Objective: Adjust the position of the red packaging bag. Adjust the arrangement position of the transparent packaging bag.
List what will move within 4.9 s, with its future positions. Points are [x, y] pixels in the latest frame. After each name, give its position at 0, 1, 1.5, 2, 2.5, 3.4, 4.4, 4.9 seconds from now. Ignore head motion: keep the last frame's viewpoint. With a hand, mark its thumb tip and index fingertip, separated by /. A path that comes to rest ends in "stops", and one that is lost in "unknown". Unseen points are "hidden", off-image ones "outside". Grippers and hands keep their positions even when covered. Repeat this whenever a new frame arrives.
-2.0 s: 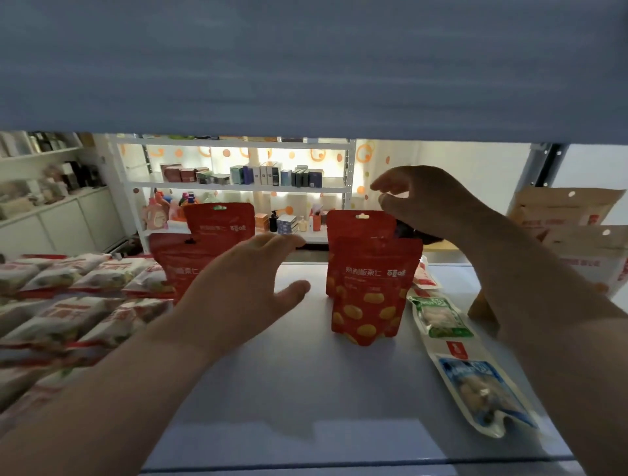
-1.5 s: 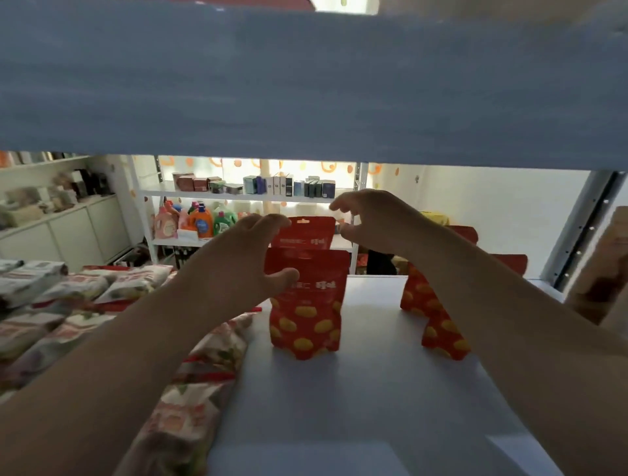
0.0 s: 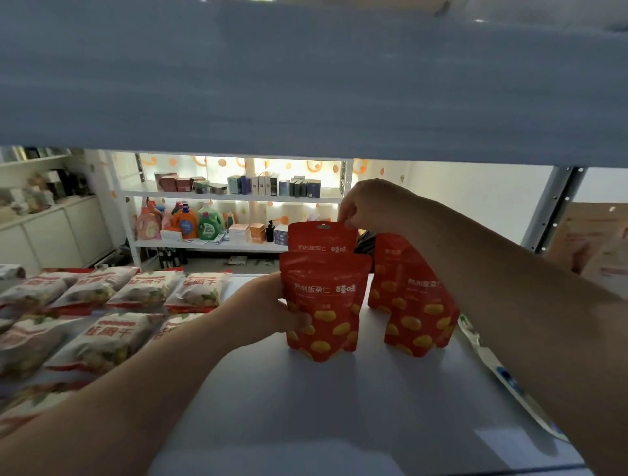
transparent dried longan bag: [106, 445] [106, 445] [106, 445] [106, 445] [106, 445] [210, 429] [217, 424] [222, 424]
transparent dried longan bag: [177, 327] [177, 327] [177, 327] [177, 327] [177, 327] [225, 330] [243, 330] [245, 336]
transparent dried longan bag: [196, 291] [196, 291] [196, 291] [196, 291] [196, 291] [255, 290] [260, 285] [262, 282]
left hand: [312, 319]/[313, 288] [324, 320]/[290, 284] [356, 411]/[347, 369] [233, 473]/[237, 431] [37, 395]/[85, 350] [235, 286]/[257, 279] [255, 301]/[269, 296] [251, 315]/[264, 307]
right hand: [346, 222]/[336, 220] [365, 226]/[352, 214] [383, 404]/[370, 364] [269, 456]/[262, 414] [89, 406]/[134, 330] [187, 385]/[203, 329] [188, 395]/[226, 345] [194, 405]/[215, 359]

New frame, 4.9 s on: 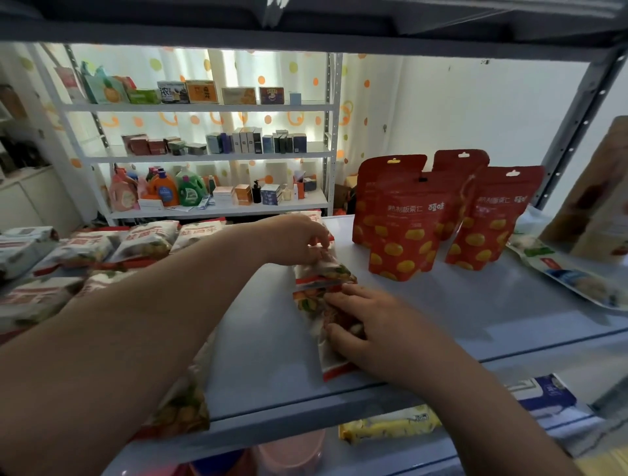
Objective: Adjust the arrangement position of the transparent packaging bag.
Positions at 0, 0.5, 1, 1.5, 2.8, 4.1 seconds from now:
transparent dried longan bag: [343, 336] [360, 332] [360, 332] [360, 332] [360, 332] [347, 335]
transparent dried longan bag: [182, 393] [182, 393] [180, 376] [232, 360] [235, 356] [248, 353]
transparent dried longan bag: [193, 286] [193, 286] [200, 280] [242, 274] [238, 278] [237, 285]
transparent dried longan bag: [199, 234] [199, 234] [205, 235] [246, 229] [241, 229] [241, 229]
left hand: [324, 249]/[331, 243] [218, 245]/[226, 229] [215, 246]/[222, 230] [256, 241]/[262, 226] [248, 261]/[256, 254] [275, 388]/[261, 323]
right hand: [323, 320]/[319, 284] [216, 358]/[226, 293] [128, 370]/[166, 297] [188, 350]/[220, 286] [202, 365]/[220, 311] [361, 364]/[341, 306]

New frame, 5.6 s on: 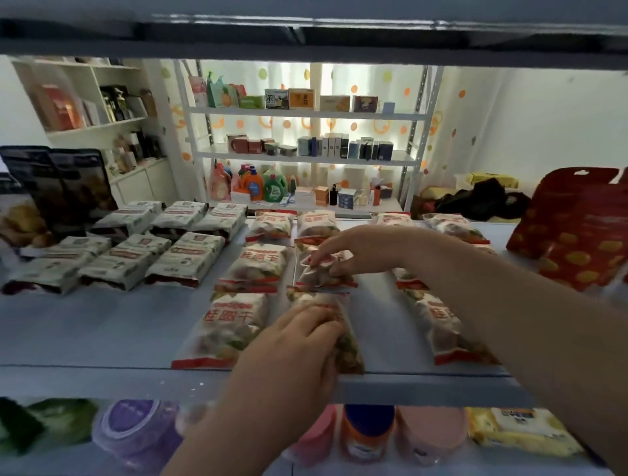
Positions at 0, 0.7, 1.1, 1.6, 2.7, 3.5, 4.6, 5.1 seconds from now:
transparent dried longan bag: [329, 332] [358, 324] [361, 329] [350, 333] [357, 330] [358, 324] stops
transparent dried longan bag: [322, 268] [347, 265] [346, 262] [349, 265] [351, 260] [346, 263] stops
transparent dried longan bag: [317, 225] [317, 225] [317, 225] [327, 224] [336, 224] stops
transparent dried longan bag: [226, 329] [226, 329] [226, 329] [226, 329] [226, 329] [226, 329] [235, 331] [259, 330]
transparent dried longan bag: [255, 267] [255, 267] [255, 267] [255, 267] [255, 267] [272, 264] [270, 261] [275, 265]
left hand: [333, 353]/[345, 330] [370, 323]/[391, 296] [365, 329]/[388, 316] [348, 268]/[371, 255] [367, 311]/[381, 286] [268, 275]/[286, 256] [239, 321]/[254, 303] [248, 334]/[279, 299]
right hand: [329, 269]/[309, 262] [348, 269]/[326, 257] [345, 254]/[325, 239] [331, 225]/[312, 226] [350, 264]/[327, 247] [293, 219]/[259, 226] [267, 267]/[260, 256] [280, 267]/[269, 244]

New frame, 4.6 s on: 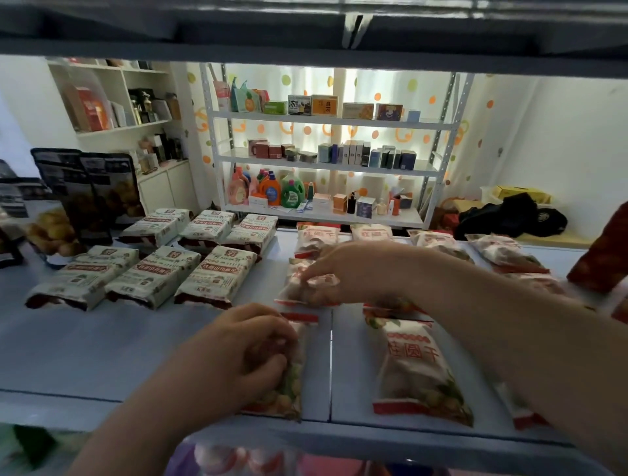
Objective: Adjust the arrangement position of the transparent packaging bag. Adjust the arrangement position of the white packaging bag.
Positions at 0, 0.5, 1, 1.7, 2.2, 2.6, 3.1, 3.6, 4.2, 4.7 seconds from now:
transparent dried longan bag: [417, 368] [417, 368] [402, 366] [420, 380] [420, 380] [420, 380] hidden hidden hidden hidden
transparent dried longan bag: [275, 368] [302, 369] [314, 359] [306, 362] [310, 363] [315, 364] [304, 362] stops
white snack pack: [218, 275] [218, 275] [218, 275] [218, 275] [218, 275] [218, 275] [218, 275] [229, 279] [221, 296] [231, 300]
white snack pack: [251, 234] [251, 234] [251, 234] [251, 234] [251, 234] [251, 234] [251, 234] [247, 236] [246, 242] [245, 245]
left hand: [284, 361]/[299, 339] [294, 377]/[327, 334] [307, 374]/[323, 336] [318, 373]/[320, 336] [319, 371]/[321, 333] [312, 385]/[320, 343] [256, 346]/[263, 298] [218, 311]/[251, 290] [209, 331]/[243, 296] [211, 338]/[244, 310]
right hand: [309, 293]/[298, 278] [327, 297]/[313, 268] [382, 401]/[383, 348] [414, 418]/[407, 354] [494, 419]/[494, 358] [397, 437]/[385, 373] [305, 366]/[305, 310] [267, 220]/[229, 218] [250, 238]/[225, 233] [244, 248]/[225, 247]

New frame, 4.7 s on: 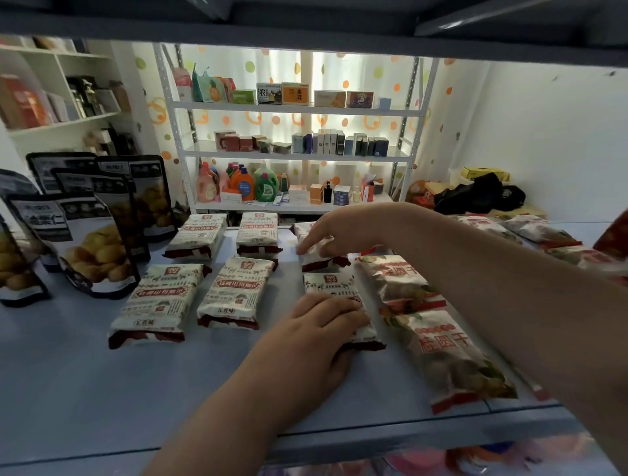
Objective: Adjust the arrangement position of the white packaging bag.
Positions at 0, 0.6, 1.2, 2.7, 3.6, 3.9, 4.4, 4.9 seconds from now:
white snack pack: [237, 292] [237, 292] [237, 292] [269, 313] [263, 317] stops
white snack pack: [257, 233] [257, 233] [257, 233] [270, 245] stops
white snack pack: [159, 303] [159, 303] [159, 303] [159, 303] [172, 309] [180, 312] [183, 311] [191, 316]
white snack pack: [196, 236] [196, 236] [196, 236] [196, 236] [195, 239] [213, 244] stops
left hand: [349, 349]/[367, 314] [350, 352]/[365, 315] [353, 357]/[365, 293] [276, 351]/[297, 299] [168, 350]/[182, 301] [173, 349]/[189, 306] [178, 350]/[190, 307] [184, 357]/[196, 312]
right hand: [321, 249]/[296, 250] [322, 252]/[296, 250] [319, 246]/[293, 237] [272, 245]/[245, 239] [207, 237]/[188, 235] [222, 242]/[200, 238] [217, 239]/[204, 226] [218, 365]/[238, 307]

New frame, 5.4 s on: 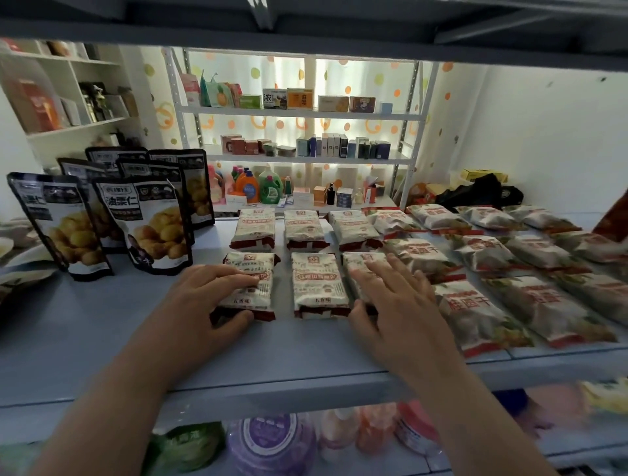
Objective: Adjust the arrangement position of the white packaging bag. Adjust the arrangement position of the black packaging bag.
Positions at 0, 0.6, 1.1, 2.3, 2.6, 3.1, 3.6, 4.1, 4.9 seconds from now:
white snack pack: [369, 278] [369, 275] [354, 288] stops
black chestnut pouch: [149, 226] [149, 226] [149, 226] [145, 226] [156, 235] [156, 245] stops
black chestnut pouch: [62, 227] [62, 227] [62, 227] [71, 230] [71, 238] [78, 248] [84, 249] stops
black chestnut pouch: [159, 179] [159, 179] [159, 179] [159, 179] [159, 179] [159, 179] [159, 179] [161, 195] [193, 197]
left hand: [249, 315]/[258, 279] [252, 318]/[260, 279] [254, 315]/[258, 280] [45, 202]/[61, 181] [47, 209]/[44, 194] [45, 224]/[47, 205] [15, 155]/[29, 155] [76, 175]/[88, 165] [89, 181]/[88, 176]
right hand: [357, 300]/[352, 271] [364, 296]/[354, 271] [345, 317]/[335, 299] [144, 189]/[140, 171] [164, 195]/[145, 183] [168, 201]/[141, 190] [127, 163]/[140, 163] [162, 171]/[158, 164] [199, 178]/[190, 172]

